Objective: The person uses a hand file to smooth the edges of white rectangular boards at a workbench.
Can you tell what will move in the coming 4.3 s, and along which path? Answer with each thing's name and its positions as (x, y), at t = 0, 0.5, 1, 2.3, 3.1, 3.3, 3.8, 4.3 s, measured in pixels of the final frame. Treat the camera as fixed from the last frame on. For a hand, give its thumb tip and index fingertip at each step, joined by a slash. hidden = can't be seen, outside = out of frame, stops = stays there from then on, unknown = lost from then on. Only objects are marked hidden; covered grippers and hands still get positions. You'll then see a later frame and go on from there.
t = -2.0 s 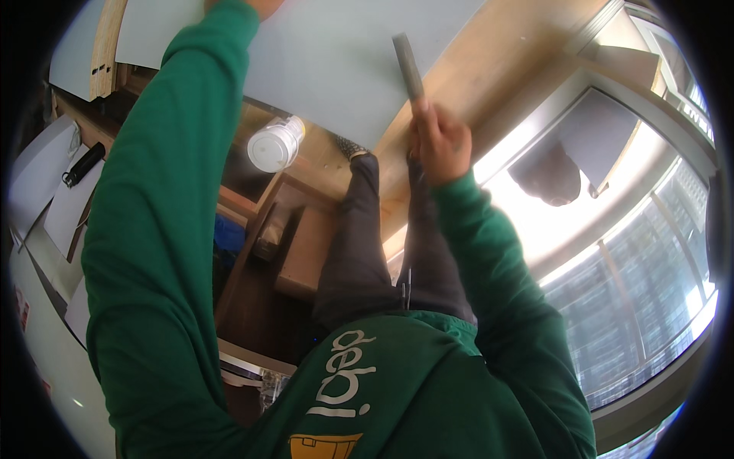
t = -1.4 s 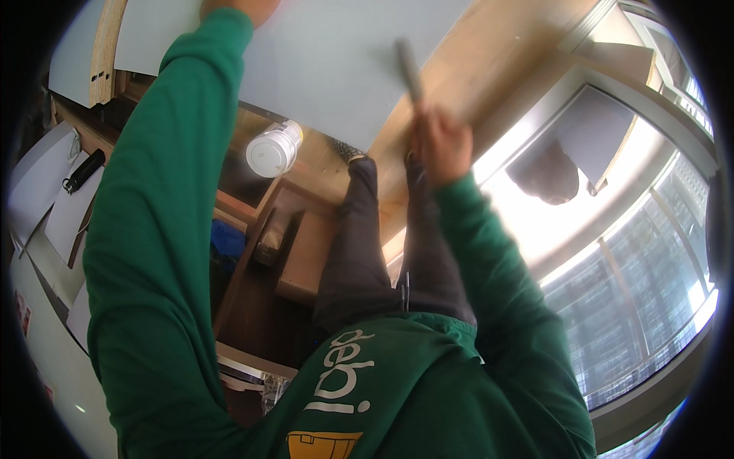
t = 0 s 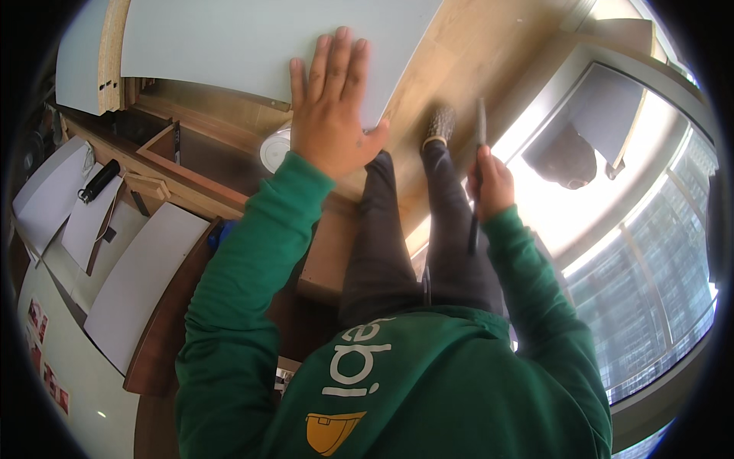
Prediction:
long metal hand file with dark handle: (478, 174) (474, 173) (449, 172) (464, 171) (483, 167) (486, 168) (501, 173) (470, 148)
left hand: (384, 114)/(365, 40) (390, 130)/(365, 46) (332, 75)/(311, 19) (390, 127)/(360, 55) (446, 27)/outside outside (415, 118)/(439, 88) outside
right hand: (486, 146)/(476, 169) (474, 151)/(469, 176) (431, 174)/(438, 170) (435, 164)/(449, 173) (470, 165)/(473, 170) (478, 164)/(479, 171) (498, 148)/(490, 153) (470, 144)/(468, 154)

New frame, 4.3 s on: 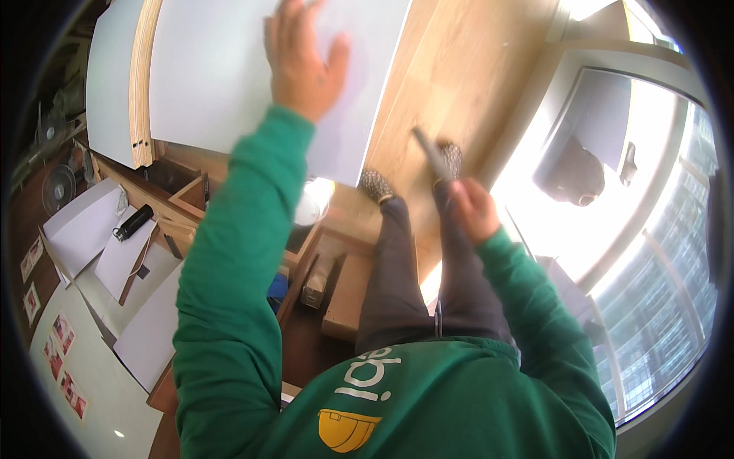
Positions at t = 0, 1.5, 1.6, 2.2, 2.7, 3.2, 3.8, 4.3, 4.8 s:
long metal hand file with dark handle: (454, 188) (401, 84) (392, 157) (405, 127) (415, 73) (418, 69) (402, 204) (494, 167) (486, 123)
left hand: (344, 39)/(327, 2) outside outside unknown
right hand: (452, 184)/(454, 194) (396, 98)/(400, 118) (389, 143)/(397, 154) (401, 110)/(409, 124) (416, 58)/(416, 79) (417, 49)/(422, 75) (396, 196)/(405, 201) (487, 156)/(483, 165) (481, 143)/(475, 152)

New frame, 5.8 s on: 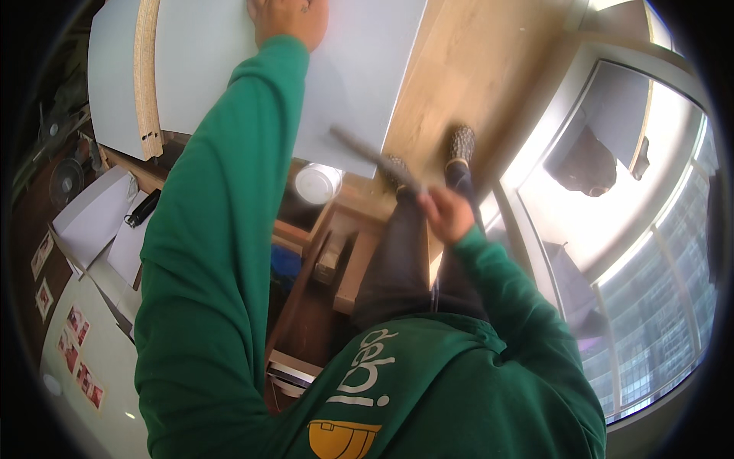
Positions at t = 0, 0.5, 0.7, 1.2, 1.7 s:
long metal hand file with dark handle: (396, 172) (391, 184) (404, 131) (411, 124) (422, 131)
right hand: (424, 191)/(431, 195) (416, 198)/(422, 204) (418, 170)/(421, 178) (423, 154)/(423, 167) (436, 152)/(437, 164)

